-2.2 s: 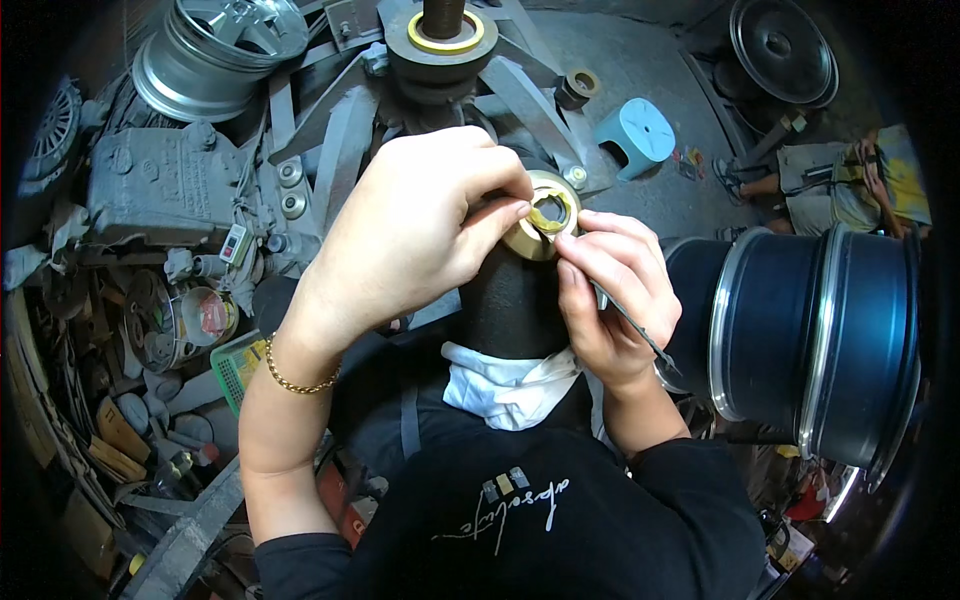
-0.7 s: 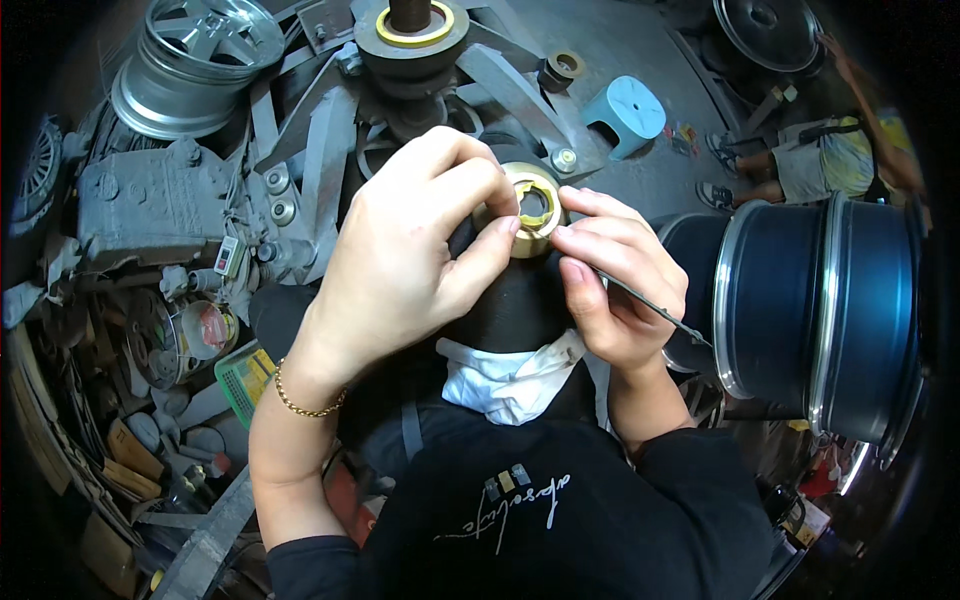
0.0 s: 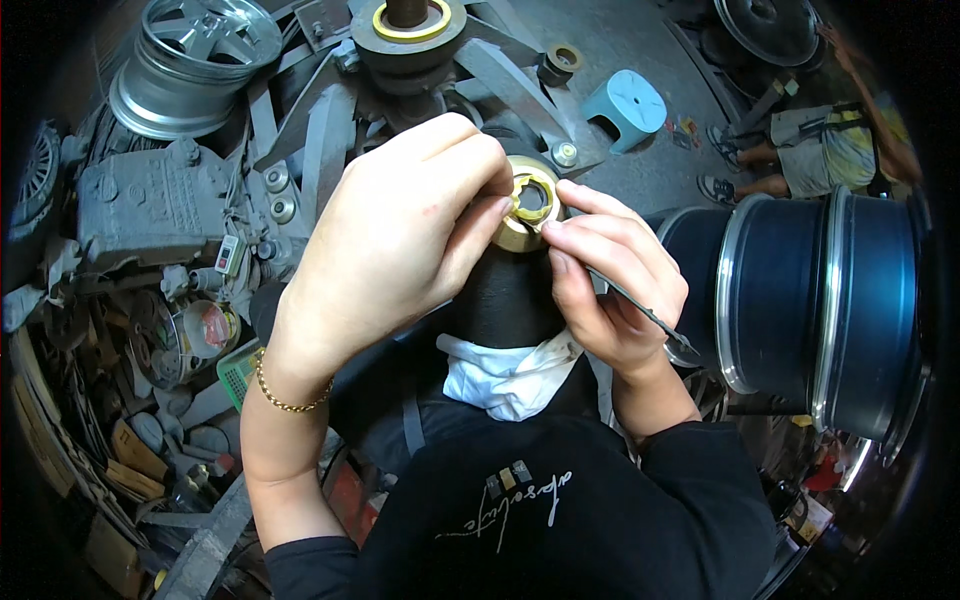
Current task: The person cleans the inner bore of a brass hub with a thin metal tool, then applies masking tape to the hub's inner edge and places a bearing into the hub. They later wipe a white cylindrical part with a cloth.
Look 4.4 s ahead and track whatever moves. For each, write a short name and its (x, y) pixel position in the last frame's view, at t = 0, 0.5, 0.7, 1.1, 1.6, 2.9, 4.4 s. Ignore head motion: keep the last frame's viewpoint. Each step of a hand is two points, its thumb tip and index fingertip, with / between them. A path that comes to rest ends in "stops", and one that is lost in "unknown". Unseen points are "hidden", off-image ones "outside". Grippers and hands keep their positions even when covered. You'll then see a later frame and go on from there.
thin flat metal blade tool: (630, 300) (622, 305) (621, 305) (623, 306) (623, 311) (596, 254) (660, 290)
left hand: (485, 204)/(487, 181) (498, 250)/(507, 153) (508, 248)/(504, 151) (509, 250)/(505, 154) (513, 251)/(510, 166) (524, 256)/(511, 182) (527, 249)/(519, 183)
right hand: (550, 249)/(549, 225) (543, 255)/(543, 227) (545, 254)/(545, 226) (547, 256)/(547, 229) (548, 257)/(546, 226) (581, 242)/(567, 195) (558, 261)/(568, 231)

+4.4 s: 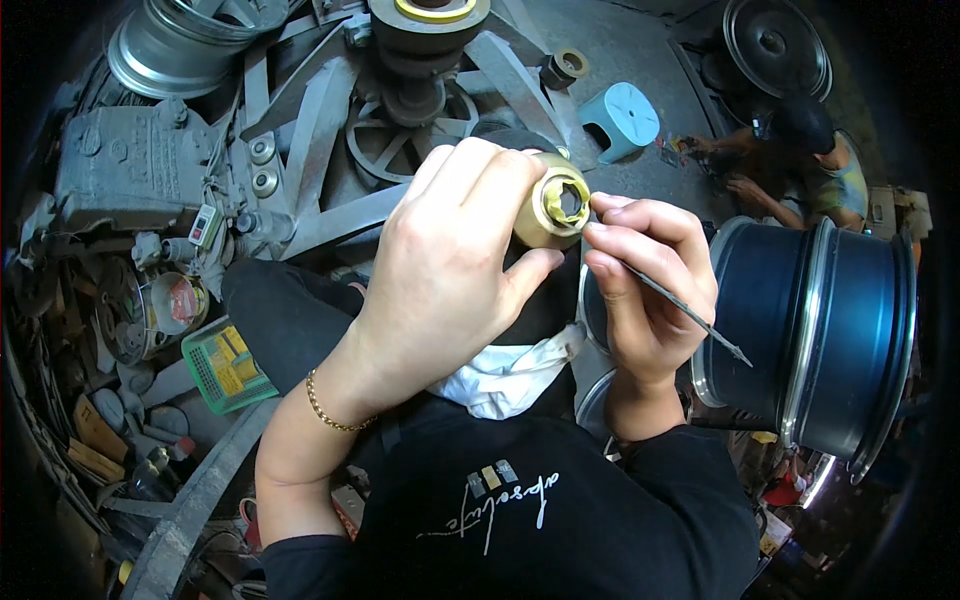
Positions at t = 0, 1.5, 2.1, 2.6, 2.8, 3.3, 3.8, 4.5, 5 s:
thin flat metal blade tool: (672, 298) (648, 236) (593, 259) (563, 270) (556, 267) (629, 244) (558, 183) (576, 177) (561, 186)
left hand: (538, 245)/(544, 177) (524, 240)/(548, 178) (535, 222)/(542, 197) (526, 222)/(533, 200) (533, 221)/(536, 201) (535, 212)/(551, 152) (518, 184)/(515, 153) (527, 189)/(511, 159) (539, 185)/(516, 169)
right hand: (572, 260)/(589, 231) (612, 240)/(597, 187) (579, 235)/(565, 194) (584, 224)/(570, 198) (581, 220)/(569, 198) (575, 214)/(582, 180) (566, 199)/(572, 174) (561, 189)/(557, 177) (562, 191)/(551, 177)

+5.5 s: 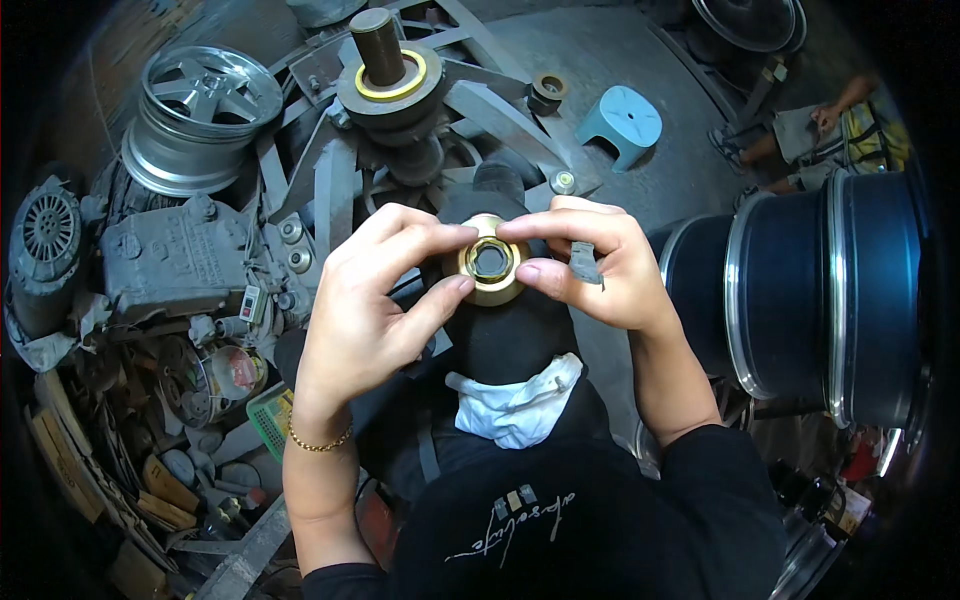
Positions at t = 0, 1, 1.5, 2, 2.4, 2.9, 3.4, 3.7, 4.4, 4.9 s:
thin flat metal blade tool: (583, 262) (535, 319) (564, 306) (572, 300) (528, 333) (558, 333) (534, 342) (536, 335) (510, 295) (503, 296)
left hand: (459, 284)/(467, 237) (473, 278)/(470, 258) (467, 290)/(464, 258) (480, 288)/(460, 275) (475, 277)/(456, 271) (481, 265)/(462, 262) (462, 297)/(468, 260) (465, 298)/(468, 260) (470, 316)/(493, 257) (452, 302)/(472, 259)
right hand: (534, 277)/(504, 229) (523, 276)/(498, 249) (519, 292)/(515, 244) (508, 289)/(510, 252) (506, 284)/(499, 252) (536, 273)/(513, 237) (520, 293)/(502, 261) (512, 307)/(500, 245) (489, 314)/(489, 212) (487, 314)/(483, 210)

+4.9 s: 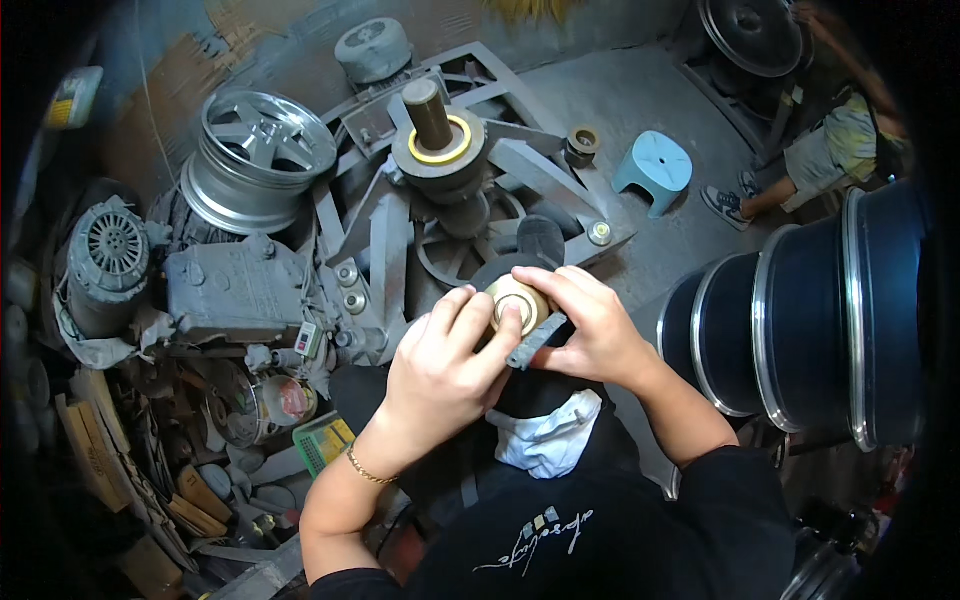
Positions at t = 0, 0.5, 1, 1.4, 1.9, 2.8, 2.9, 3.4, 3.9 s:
brass hub with yellow tape: (516, 309) (508, 312) (483, 363) (535, 347) (542, 339) (521, 346) (523, 341) (516, 353) (498, 386)
thin flat metal blade tool: (537, 340) (537, 330) (638, 295) (546, 281) (562, 277) (521, 279) (508, 275) (483, 292) hidden
left hand: (494, 345)/(510, 309) (522, 377)/(511, 310) (500, 414)/(468, 369) (538, 392)/(533, 359) (535, 389)/(519, 346) (524, 377)/(505, 358) (523, 381)/(497, 349) (519, 400)/(475, 339) (341, 305)/(371, 305)
right hand: (523, 356)/(520, 267) (511, 362)/(519, 270) (600, 311)/(569, 284) (603, 312)/(488, 304) (593, 313)/(512, 296) (581, 296)/(484, 313) (570, 277)/(488, 309) (546, 275)/(472, 325) (510, 307)/(446, 377)

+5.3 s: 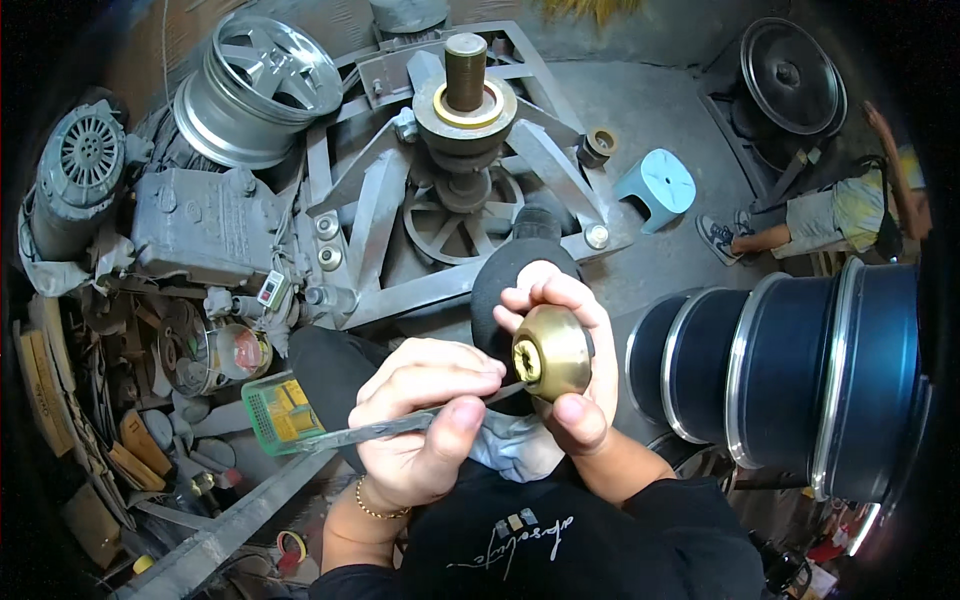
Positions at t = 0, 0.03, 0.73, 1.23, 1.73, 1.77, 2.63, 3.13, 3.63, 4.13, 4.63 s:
brass hub with yellow tape: (550, 352) (552, 353) (557, 357) (549, 370) (553, 375) (554, 374) (557, 376) (552, 376) stops
thin flat metal blade tool: (402, 423) (407, 421) (394, 408) (413, 430) (419, 461) (419, 459) (418, 468) (417, 471) (417, 438) (425, 484) (430, 486)
left hand: (479, 402)/(485, 371) (478, 398)/(484, 370) (501, 401)/(489, 366) (508, 405)/(509, 378) (523, 413)/(523, 391) (523, 412)/(523, 391) (525, 412)/(521, 397) (523, 410)/(519, 396) (517, 410)/(516, 386) (521, 418)/(526, 397) (522, 416)/(524, 399)
right hand: (573, 400)/(553, 277) (588, 393)/(549, 280) (591, 276)/(509, 324) (591, 282)/(501, 337) (600, 285)/(509, 347) (599, 285)/(507, 346) (595, 289)/(502, 341) (597, 294)/(501, 343) (595, 293)/(503, 342) (601, 299)/(504, 347) (604, 300)/(504, 349)

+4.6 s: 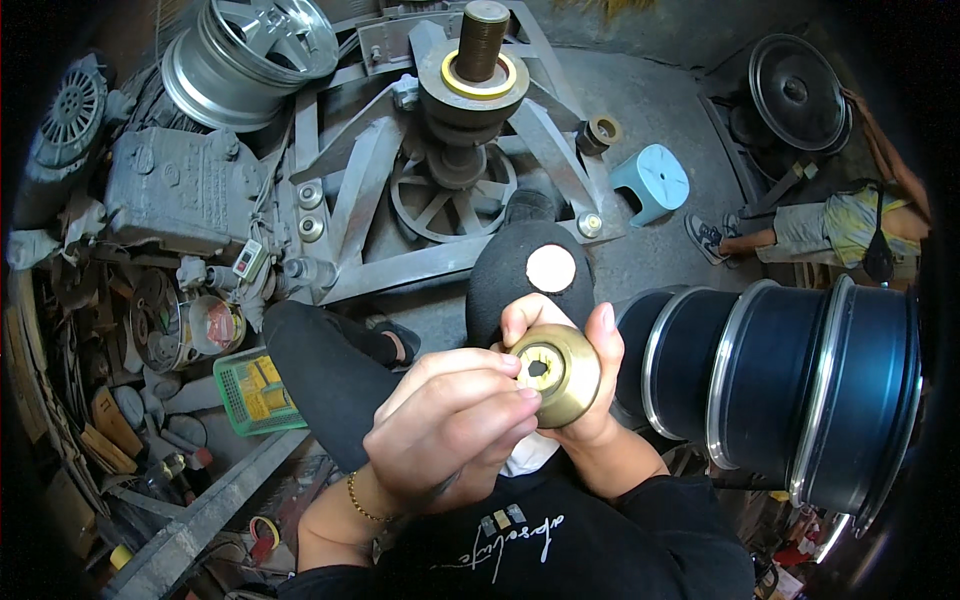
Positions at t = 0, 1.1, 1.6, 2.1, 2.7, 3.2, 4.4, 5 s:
thin flat metal blade tool: (427, 492) (442, 494) (432, 456) (422, 467) (421, 453) (439, 483) (403, 433) (423, 462)
left hand: (528, 415)/(537, 398) (523, 420)/(536, 400) (519, 423)/(523, 405) (526, 419)/(528, 403) (532, 426)/(531, 402) (539, 421)/(547, 396) (518, 403)/(507, 384) (521, 399)/(519, 386)
right hand: (618, 293)/(505, 338) (616, 299)/(503, 334) (606, 300)/(498, 340) (604, 297)/(496, 336) (605, 282)/(511, 329) (604, 275)/(518, 340) (598, 286)/(516, 319) (602, 298)/(514, 332)

